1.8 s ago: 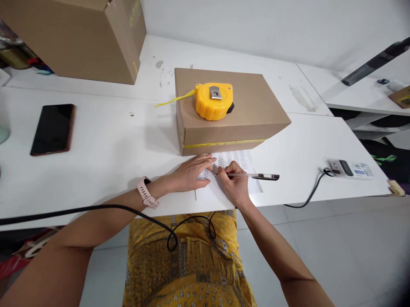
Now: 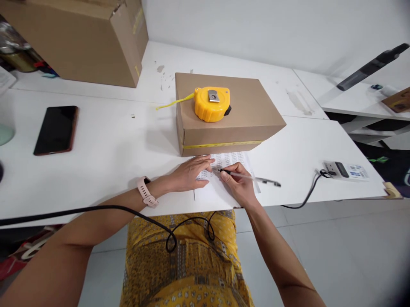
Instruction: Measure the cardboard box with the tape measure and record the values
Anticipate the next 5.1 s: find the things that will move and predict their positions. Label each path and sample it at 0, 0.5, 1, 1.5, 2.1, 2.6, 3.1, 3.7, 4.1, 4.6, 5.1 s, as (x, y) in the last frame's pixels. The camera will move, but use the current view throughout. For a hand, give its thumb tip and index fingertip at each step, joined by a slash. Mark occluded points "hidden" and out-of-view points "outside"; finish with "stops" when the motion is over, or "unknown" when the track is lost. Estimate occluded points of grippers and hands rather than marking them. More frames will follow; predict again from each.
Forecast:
yellow tape measure: (212, 104) (212, 104) (212, 104) (212, 104) (212, 104) (212, 104) (212, 104) (212, 104) (212, 104) (274, 116) (154, 84)
black and clear pen: (249, 177) (248, 172) (247, 173) (247, 172) (248, 172) (248, 172) (248, 172) (283, 178) (276, 182) stops
left hand: (204, 181)/(211, 174) (205, 181)/(211, 174) (204, 181)/(211, 174) (204, 181)/(211, 173) (204, 181)/(211, 173) (204, 181)/(211, 174) (204, 181)/(212, 173) (204, 182)/(210, 174) (223, 125)/(220, 97) (333, 102)/(276, 91) (179, 56)/(171, 78)
right hand: (222, 172)/(227, 173) (220, 171)/(226, 177) (219, 172)/(225, 178) (219, 172)/(225, 178) (220, 172)/(226, 177) (221, 172)/(227, 177) (221, 171)/(227, 177) (275, 164)/(272, 161) (280, 167)/(275, 155) (341, 112)/(285, 127) (301, 84)/(300, 95)

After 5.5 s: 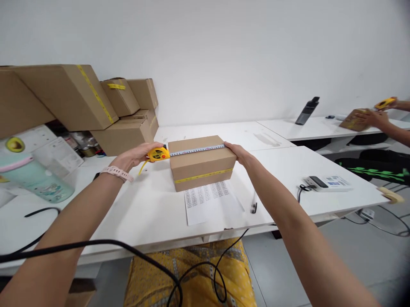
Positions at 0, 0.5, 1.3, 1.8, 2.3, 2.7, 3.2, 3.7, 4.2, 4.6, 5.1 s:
yellow tape measure: (158, 154) (165, 170) (227, 188) (173, 192) (162, 162) (201, 216) (205, 220) (209, 221) (210, 222) (209, 223) (196, 239)
cardboard box with yellow tape: (201, 163) (201, 163) (201, 163) (201, 163) (203, 156) (201, 153) (201, 152) (201, 151) (201, 152) (202, 152) (200, 172)
left hand: (165, 146)/(164, 151) (175, 166)/(177, 171) (233, 171)/(231, 182) (183, 188)/(174, 181) (165, 153)/(165, 155) (210, 211)/(206, 205) (212, 215)/(207, 212) (219, 220)/(211, 215) (219, 221)/(211, 215) (218, 223)/(212, 216) (202, 256)/(201, 230)
right hand: (223, 142)/(224, 148) (229, 132)/(233, 138) (200, 135)/(203, 139) (242, 134)/(235, 142) (225, 135)/(229, 140) (215, 133)/(214, 134) (213, 132)/(204, 126) (214, 132)/(204, 130) (213, 131)/(204, 131) (213, 132)/(205, 128) (210, 172)/(213, 159)

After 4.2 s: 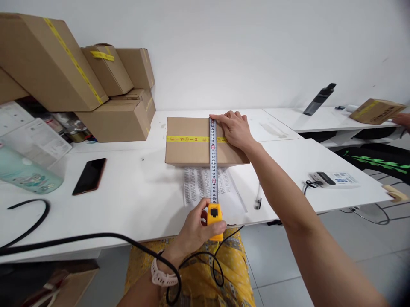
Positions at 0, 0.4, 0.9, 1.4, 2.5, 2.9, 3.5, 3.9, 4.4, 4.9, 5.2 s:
yellow tape measure: (215, 222) (215, 223) (199, 237) (206, 249) (176, 151) stops
cardboard box with yellow tape: (205, 142) (205, 142) (203, 165) (202, 156) stops
black and clear pen: (258, 196) (258, 196) (258, 196) (258, 196) (257, 193) (284, 207) (233, 190) (227, 190) stops
left hand: (227, 223)/(217, 213) (226, 226)/(217, 215) (206, 256)/(205, 227) (214, 272)/(212, 235) (184, 157)/(179, 136) (202, 207)/(206, 201) (208, 221)/(210, 211) (206, 217)/(208, 215) stops
right hand: (221, 119)/(209, 117) (222, 120)/(212, 114) (216, 167)/(220, 151) (302, 122)/(258, 128) (252, 183)/(258, 180) (271, 200)/(267, 192) (211, 189)/(216, 197) (209, 190)/(217, 197) stops

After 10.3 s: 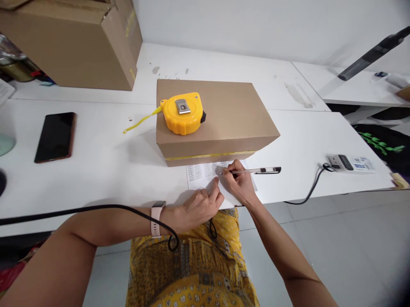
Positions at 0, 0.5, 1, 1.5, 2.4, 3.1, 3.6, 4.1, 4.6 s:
yellow tape measure: (183, 113) (183, 113) (183, 113) (186, 112) (238, 224) (93, 102) (127, 101) (124, 93) (126, 92)
black and clear pen: (251, 171) (251, 172) (281, 179) (287, 186) stops
left hand: (212, 197)/(215, 192) (212, 197)/(215, 192) (211, 203)/(214, 190) (201, 139)/(188, 99) (269, 246)/(240, 202) (91, 69)/(96, 99) (126, 68)/(132, 96) (128, 62)/(132, 84) unknown
right hand: (223, 170)/(230, 175) (222, 170)/(229, 176) (275, 163)/(267, 155) (275, 164)/(270, 153) (271, 222)/(238, 207) (270, 97)/(270, 109) (257, 102)/(251, 110) (257, 104)/(252, 111) (261, 99)/(262, 114)

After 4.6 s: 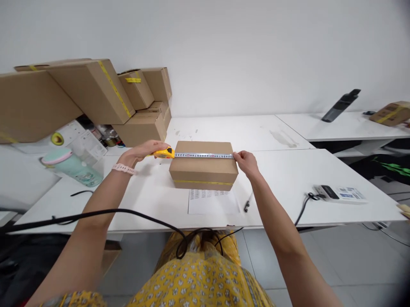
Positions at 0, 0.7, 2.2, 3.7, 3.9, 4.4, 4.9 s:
yellow tape measure: (165, 153) (215, 200) (209, 220) (173, 185) (176, 185) (181, 192) (201, 218)
cardboard box with yellow tape: (204, 165) (204, 165) (209, 163) (209, 157) stops
right hand: (233, 152)/(237, 159) (210, 141)/(212, 146) (230, 145)/(226, 146) (232, 146)/(233, 137) (234, 150)/(237, 136) (239, 170)/(239, 161) (243, 199)/(247, 193)

